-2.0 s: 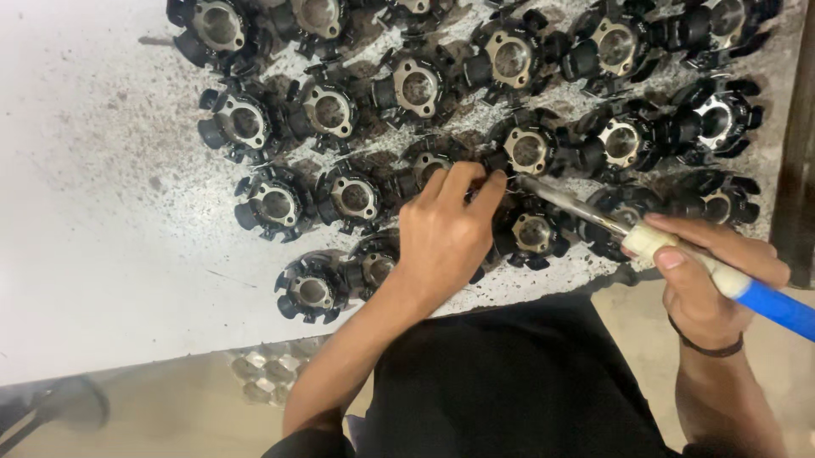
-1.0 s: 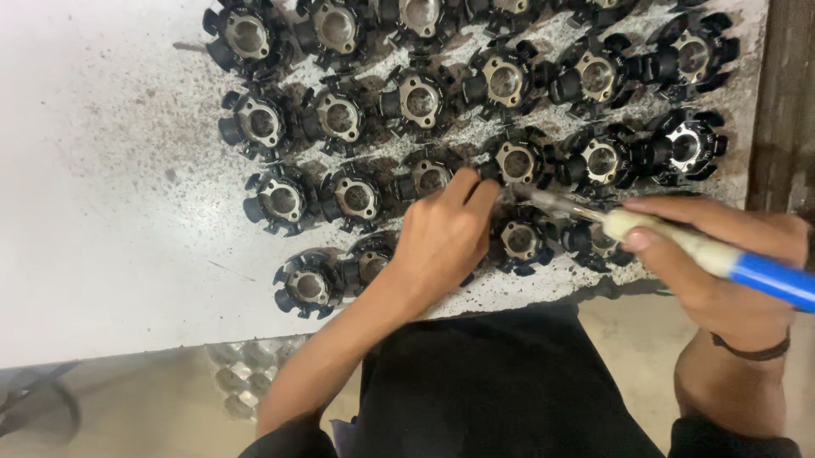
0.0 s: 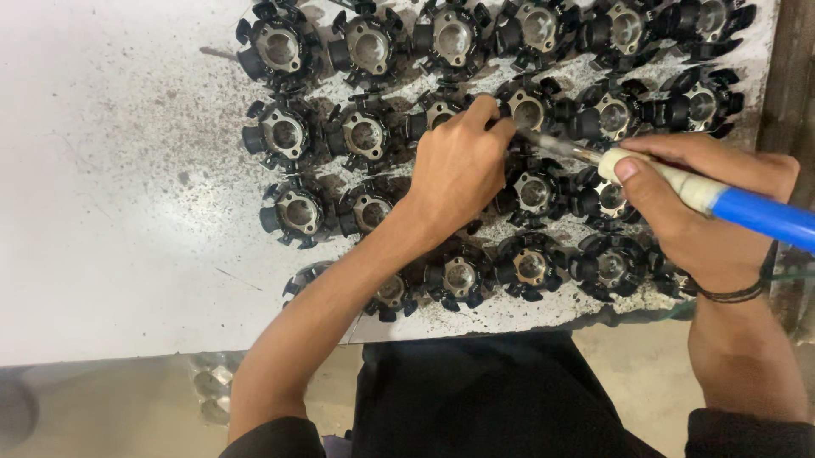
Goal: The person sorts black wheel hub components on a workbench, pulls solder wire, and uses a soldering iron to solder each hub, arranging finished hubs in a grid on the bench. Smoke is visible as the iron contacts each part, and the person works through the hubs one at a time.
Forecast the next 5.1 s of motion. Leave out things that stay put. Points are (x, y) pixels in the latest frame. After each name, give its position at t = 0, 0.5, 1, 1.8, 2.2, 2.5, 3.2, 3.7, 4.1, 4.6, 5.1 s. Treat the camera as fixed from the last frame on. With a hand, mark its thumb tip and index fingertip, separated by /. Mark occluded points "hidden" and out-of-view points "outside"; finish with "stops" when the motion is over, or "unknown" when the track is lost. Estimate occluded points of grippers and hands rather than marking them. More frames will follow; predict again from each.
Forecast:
soldering iron with blue and cream handle: (675, 184) (716, 153) (697, 99) (705, 63) (706, 60) (731, 35) outside outside outside outside outside
thin solder wire: (441, 156) (368, 179) (516, 48) (362, 288) (359, 292) (384, 190) (387, 203) (393, 203) (389, 222) (410, 201) (557, 363)
left hand: (489, 152)/(503, 134) (482, 153)/(495, 132) (485, 59)/(501, 43) (507, 66)/(509, 54) (515, 57)/(518, 40) outside outside outside outside (392, 199)/(407, 184) (539, 357)/(550, 358)
right hand: (626, 157)/(632, 139) (690, 135)/(680, 115) (668, 90)/(666, 66) (669, 47)/(663, 29) (671, 45)/(665, 33) (725, 25)/(709, 8) outside outside outside outside outside

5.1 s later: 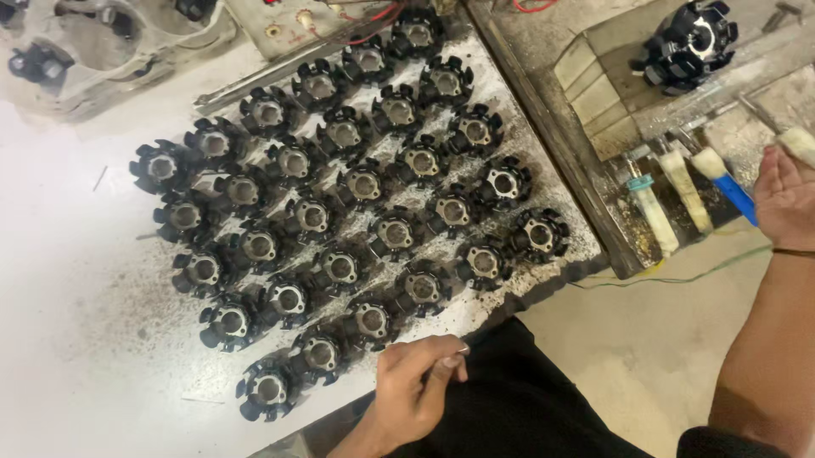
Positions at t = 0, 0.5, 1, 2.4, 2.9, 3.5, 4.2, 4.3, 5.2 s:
cream soldering iron with teal collar: (646, 201) (691, 256) (418, 271) (403, 380) (416, 328) (369, 308) (374, 255) (369, 250) (345, 199)
thin solder wire: (461, 350) (399, 385) (369, 391) (299, 414) (294, 402) (289, 386) (281, 241) (308, 232) (178, 406)
left hand: (445, 352)/(453, 348) (503, 333)/(513, 328) (464, 298)/(472, 294) (363, 368)/(361, 343) (236, 390)/(220, 367) (336, 311)/(330, 291) (270, 258)/(270, 238) (293, 256)/(295, 237) (206, 217)/(206, 201)
right hand: (725, 171)/(752, 159) (659, 264)/(676, 252) (476, 369)/(471, 322) (451, 371)/(446, 343) (464, 322)/(457, 301) (419, 298)/(419, 274) (418, 243)/(418, 228) (414, 238)/(414, 222) (381, 185)/(381, 176)

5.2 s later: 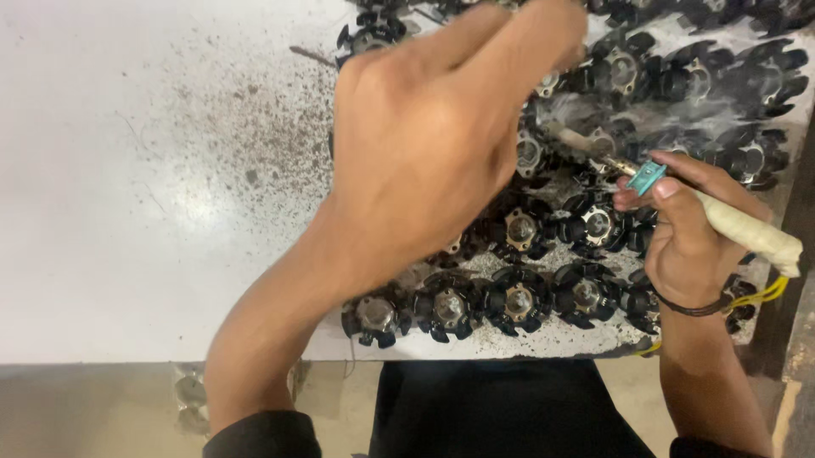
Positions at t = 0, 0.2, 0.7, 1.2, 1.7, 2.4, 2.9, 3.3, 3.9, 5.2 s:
cream soldering iron with teal collar: (672, 192) (653, 161) (648, 139) (646, 124) (709, 122) (668, 39) (667, 31) outside (583, 22) (585, 133)
thin solder wire: (353, 333) (390, 240) (395, 244) (395, 230) (397, 239) (405, 181) (404, 179) (426, 176) (363, 178) (368, 224)
left hand: (486, 106)/(518, 89) (490, 78)/(517, 54) (499, 101)/(513, 86) (490, 95)/(503, 79) (514, 49)/(542, 47) (497, 8)/outside (497, 17)/outside (497, 1)/outside (410, 14)/outside (409, 99)/(434, 74)
right hand: (659, 176)/(650, 159) (650, 152)/(644, 135) (631, 122)/(629, 105) (619, 110)/(622, 87) (697, 99)/(687, 76) (651, 26)/(646, 3) (645, 18)/outside outside (567, 19)/outside (566, 130)/(566, 100)

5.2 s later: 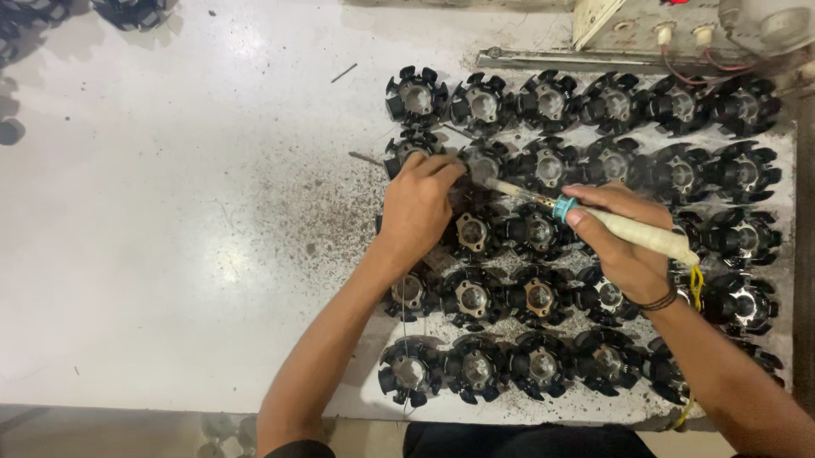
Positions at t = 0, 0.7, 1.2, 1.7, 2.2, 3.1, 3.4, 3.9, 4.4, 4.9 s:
cream soldering iron with teal collar: (590, 218) (572, 207) (578, 301) (571, 310) (562, 308) (576, 312) (569, 309) (623, 330) (570, 390) (593, 391)
thin solder wire: (404, 293) (409, 303) (409, 407) (411, 410) (409, 414) (464, 250) (363, 419) (367, 432) (461, 324) (459, 360)
left hand: (440, 190)/(460, 172) (459, 187)/(468, 177) (426, 248)/(449, 225) (436, 262)/(451, 242) (451, 265)/(459, 250) (439, 265)/(450, 250) (442, 265)/(450, 248) (414, 291)/(418, 274) (443, 337)/(452, 319) (439, 351)/(448, 332)
right hand: (573, 215)/(571, 192) (545, 205)/(545, 179) (562, 297)/(563, 268) (551, 303)/(554, 273) (530, 296)/(534, 268) (557, 307)/(561, 282) (552, 300)/(555, 278) (590, 321)/(591, 295) (552, 381)/(556, 352) (564, 384)/(564, 352)

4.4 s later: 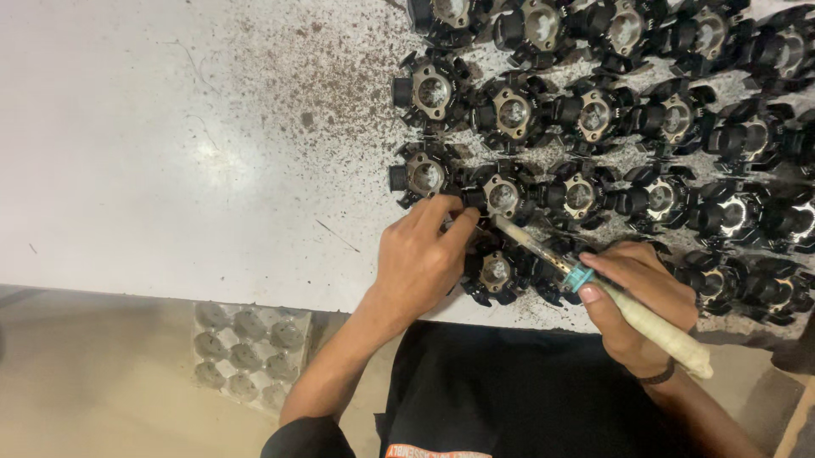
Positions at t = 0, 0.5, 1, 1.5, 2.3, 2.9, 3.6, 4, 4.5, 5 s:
cream soldering iron with teal collar: (600, 293) (630, 294) (590, 382) (578, 389) (552, 350) (524, 368) (573, 283) (533, 253) (499, 272) (566, 163)
thin solder wire: (481, 219) (475, 257) (469, 294) hidden hidden (419, 291) (352, 284) (312, 280) (317, 277) (255, 256)
left hand: (459, 233)/(473, 211) (454, 246)/(468, 224) (432, 311)/(461, 287) (450, 319)/(472, 293) (381, 303)/(395, 285) (397, 308)/(404, 289) (325, 299)/(318, 286) (388, 213)/(395, 189) (401, 210)/(408, 189) (325, 124)/(338, 98)
right hand: (579, 283)/(589, 252) (596, 286)/(602, 252) (569, 371)/(576, 344) (555, 370)/(567, 347) (544, 352)/(544, 317) (505, 358)/(508, 327) (561, 287)/(564, 272) (519, 251)/(527, 216) (475, 258)/(483, 230) (549, 166)/(556, 131)

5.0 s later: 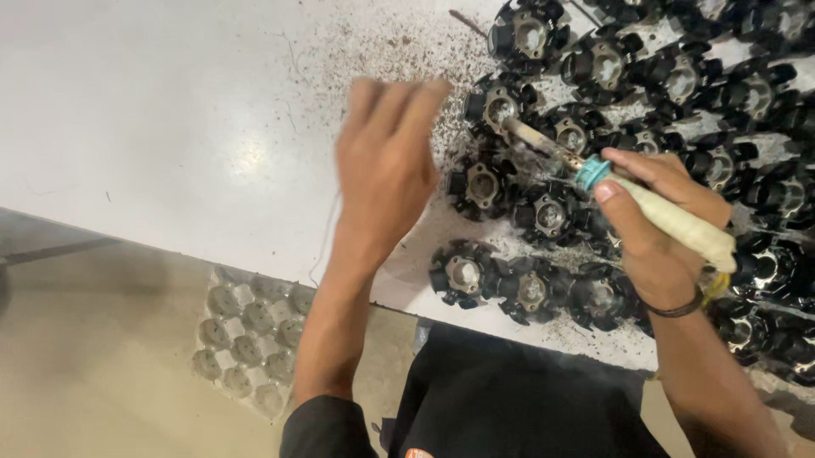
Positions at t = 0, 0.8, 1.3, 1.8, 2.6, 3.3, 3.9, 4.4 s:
cream soldering iron with teal collar: (619, 191) (596, 165) (603, 144) (661, 78) (650, 40) outside outside outside
thin solder wire: (327, 229) (356, 225) (359, 231) (344, 182) (360, 191) (341, 139) (366, 167) (361, 176)
left hand: (412, 122)/(433, 99) (459, 137)/(472, 119) (469, 128)/(475, 115) (469, 22)/(501, 2) (495, 62)/(505, 48) outside outside outside
right hand: (602, 192)/(613, 161) (570, 148)/(581, 127) (583, 135)/(589, 127) (649, 73)/(652, 50) (625, 33)/(628, 21) outside outside outside

